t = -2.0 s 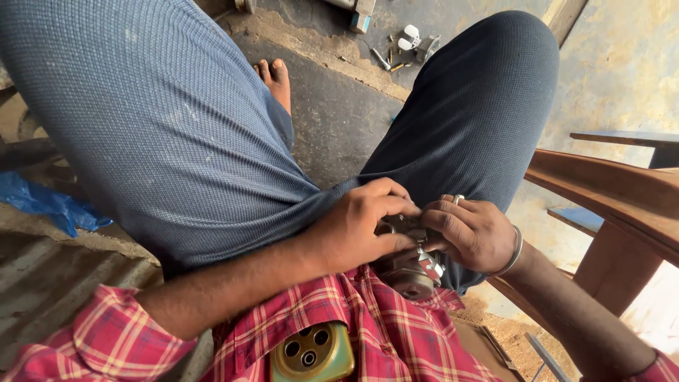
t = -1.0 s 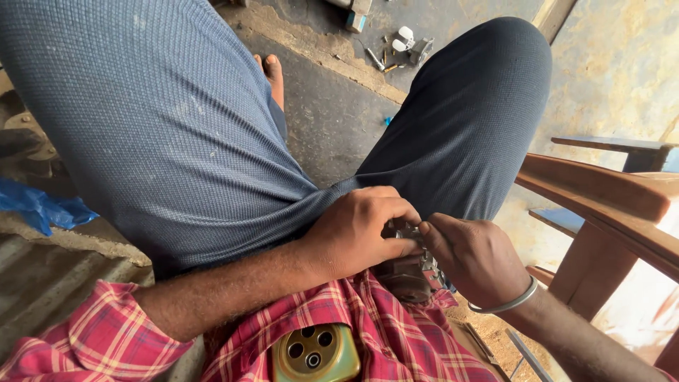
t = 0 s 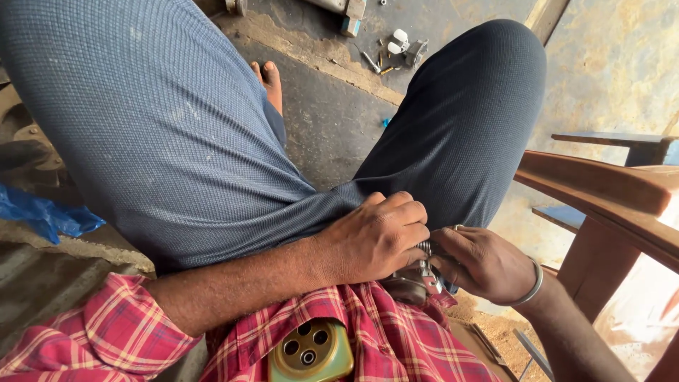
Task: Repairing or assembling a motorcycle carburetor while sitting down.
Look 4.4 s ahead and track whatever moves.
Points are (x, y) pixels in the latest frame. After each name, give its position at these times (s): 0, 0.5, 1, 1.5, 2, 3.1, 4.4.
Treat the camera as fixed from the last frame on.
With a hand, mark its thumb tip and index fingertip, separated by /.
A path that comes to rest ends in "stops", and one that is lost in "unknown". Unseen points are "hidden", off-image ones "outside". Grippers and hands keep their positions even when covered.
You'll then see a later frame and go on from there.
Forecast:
silver throttle cam plate: hidden hidden (454, 220) (429, 223) (433, 230) (432, 226) (424, 222)
left hand: (425, 262)/(418, 242) (420, 254)/(418, 236) (416, 251)/(416, 232) (414, 249)/(412, 231) (416, 251)/(411, 233) (412, 248)/(408, 230) (412, 246)/(407, 225)
right hand: (430, 267)/(443, 254) (440, 257)/(444, 253) (468, 227)/(462, 215) (441, 233)/(445, 231) (441, 252)/(437, 230) (448, 243)/(445, 227) (428, 244)/(433, 224)

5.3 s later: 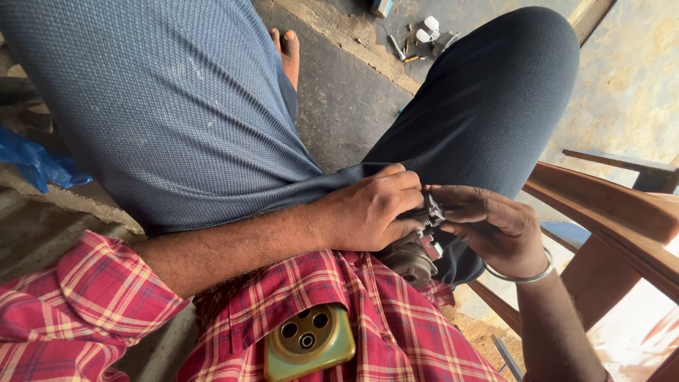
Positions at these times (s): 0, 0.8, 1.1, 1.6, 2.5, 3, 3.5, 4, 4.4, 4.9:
silver throttle cam plate: (433, 209) (433, 207) (431, 209) (429, 210) (428, 202) (428, 196) (429, 206) (427, 206) (422, 209) (416, 207)
left hand: (416, 233)/(415, 212) (416, 229)/(413, 207) (417, 228)/(413, 206) (418, 226)/(414, 202) (418, 218)/(410, 201) (419, 215)/(408, 200) (417, 219)/(411, 201) (420, 221)/(411, 204) (425, 230)/(412, 204) (436, 241)/(414, 207)
right hand: (444, 230)/(451, 222) (445, 226)/(433, 209) (447, 224)/(436, 203) (442, 224)/(431, 204) (439, 222)/(424, 192) (438, 206)/(432, 188) (437, 208)/(435, 199) (427, 205)/(435, 202) (420, 210)/(438, 210) (416, 207)/(445, 218)

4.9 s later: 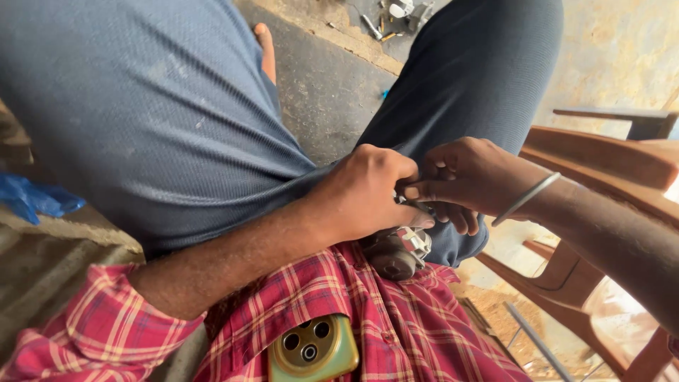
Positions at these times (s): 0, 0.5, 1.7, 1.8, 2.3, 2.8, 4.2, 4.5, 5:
metal carburetor body: (399, 245) (414, 248) (441, 278) (442, 280) (449, 273) (449, 271) (448, 272) (455, 262) (433, 248)
silver throttle cam plate: (404, 194) (424, 214) (441, 252) (443, 251) (446, 240) (458, 241) (444, 229) (448, 229) (433, 213)
left hand: (428, 226)/(402, 194) (428, 241)/(416, 201) (449, 281)/(450, 230) (450, 280)/(444, 233) (457, 262)/(453, 228) (460, 263)/(443, 228) (450, 248)/(436, 228) (442, 248)/(460, 209) (417, 223)/(451, 204)
right hand: (403, 195)/(435, 201) (436, 208)/(433, 214) (450, 255)/(448, 263) (460, 250)/(452, 241) (452, 266)/(458, 237) (457, 258)/(458, 231) (459, 250)/(459, 216) (466, 238)/(465, 209) (423, 299)/(451, 218)

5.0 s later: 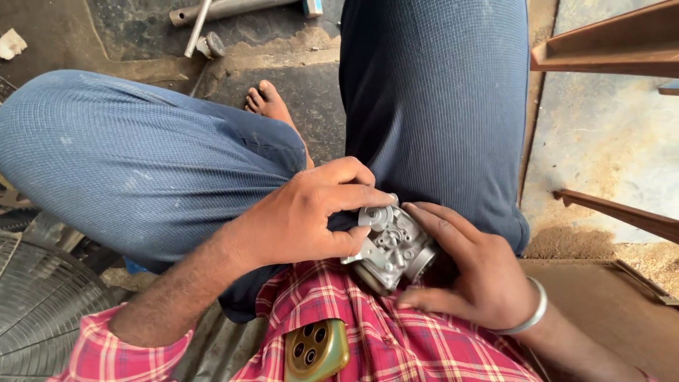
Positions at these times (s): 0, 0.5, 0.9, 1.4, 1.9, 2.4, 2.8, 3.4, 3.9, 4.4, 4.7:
metal carburetor body: (393, 248) (394, 238) (388, 248) (392, 251) (392, 240) (400, 224) (375, 196) (358, 194) (337, 128) (349, 107) (345, 136)
silver throttle cam plate: (376, 215) (370, 208) (364, 225) (363, 232) (361, 257) (360, 255) (337, 201) (314, 178) (288, 117) (325, 51) (347, 95)
left hand: (363, 230)/(391, 200) (373, 230)/(371, 192) (360, 246)/(374, 208) (353, 284)/(371, 258) (383, 275)/(343, 242) (351, 248)/(349, 233) (354, 226)/(322, 192) (330, 208)/(285, 152) (316, 144)/(282, 89) (298, 146)/(305, 68) (338, 143)/(343, 95)
right hand: (401, 300)/(417, 207) (396, 277)/(410, 205) (400, 280)/(399, 211) (402, 280)/(404, 237) (392, 277)/(403, 233) (403, 257)/(406, 246) (385, 236)/(386, 192) (385, 211)/(369, 146) (366, 159)/(348, 82) (388, 121)/(390, 56) (394, 156)/(380, 105)

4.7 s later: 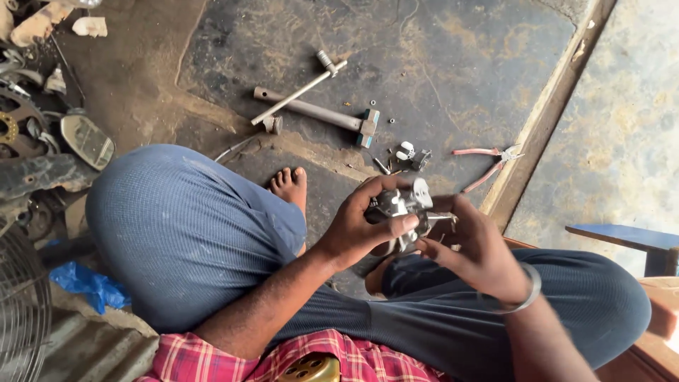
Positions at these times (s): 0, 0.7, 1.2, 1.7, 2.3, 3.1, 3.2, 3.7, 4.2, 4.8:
metal carburetor body: (399, 216) (400, 245) (377, 306) (382, 313) (391, 315) (385, 310) (384, 309) (375, 292) (373, 279) (380, 276)
silver throttle cam plate: (421, 193) (423, 224) (404, 292) (407, 311) (412, 317) (413, 310) (412, 311) (404, 300) (392, 288) (400, 286)
left hand: (408, 219)/(410, 191) (412, 230)/(415, 226) (389, 292)/(394, 271) (394, 312)/(400, 290) (400, 318)/(402, 295) (395, 313)/(390, 273) (395, 314)/(389, 264) (381, 296)/(372, 257) (398, 317)/(375, 266) (402, 301)/(400, 271)
right hand: (426, 246)/(426, 208) (434, 246)/(418, 210) (409, 312)/(405, 265) (407, 325)/(408, 289) (416, 334)/(408, 297) (411, 321)/(403, 303) (413, 320)/(403, 305) (404, 315)/(401, 293) (390, 311)/(400, 286) (399, 307)/(398, 284)

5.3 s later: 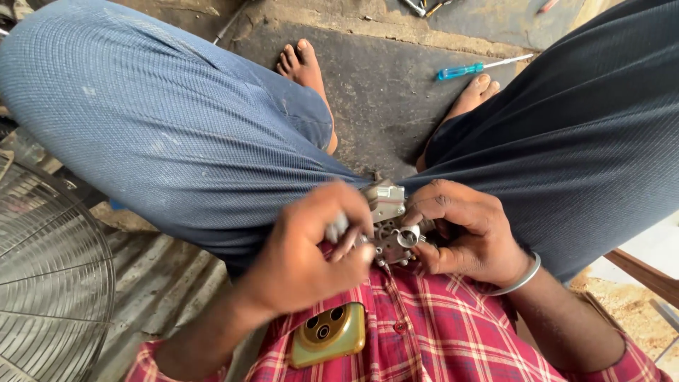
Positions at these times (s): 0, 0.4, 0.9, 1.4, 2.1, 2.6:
metal carburetor body: (389, 224) (393, 217) (392, 213) (389, 216) (392, 208) (403, 220)
silver throttle cam plate: (339, 227) (368, 254) (369, 248) (370, 249) (366, 242) (364, 238)
left hand: (377, 250)/(366, 229) (422, 265)/(396, 231) (414, 250)/(396, 231) (402, 254)/(394, 231) (397, 238)/(392, 220) (390, 248)/(400, 227)
right hand: (413, 254)/(412, 221) (409, 271)/(421, 224) (427, 260)/(424, 237) (430, 239)/(411, 224) (423, 252)/(416, 243) (423, 279)/(427, 279)

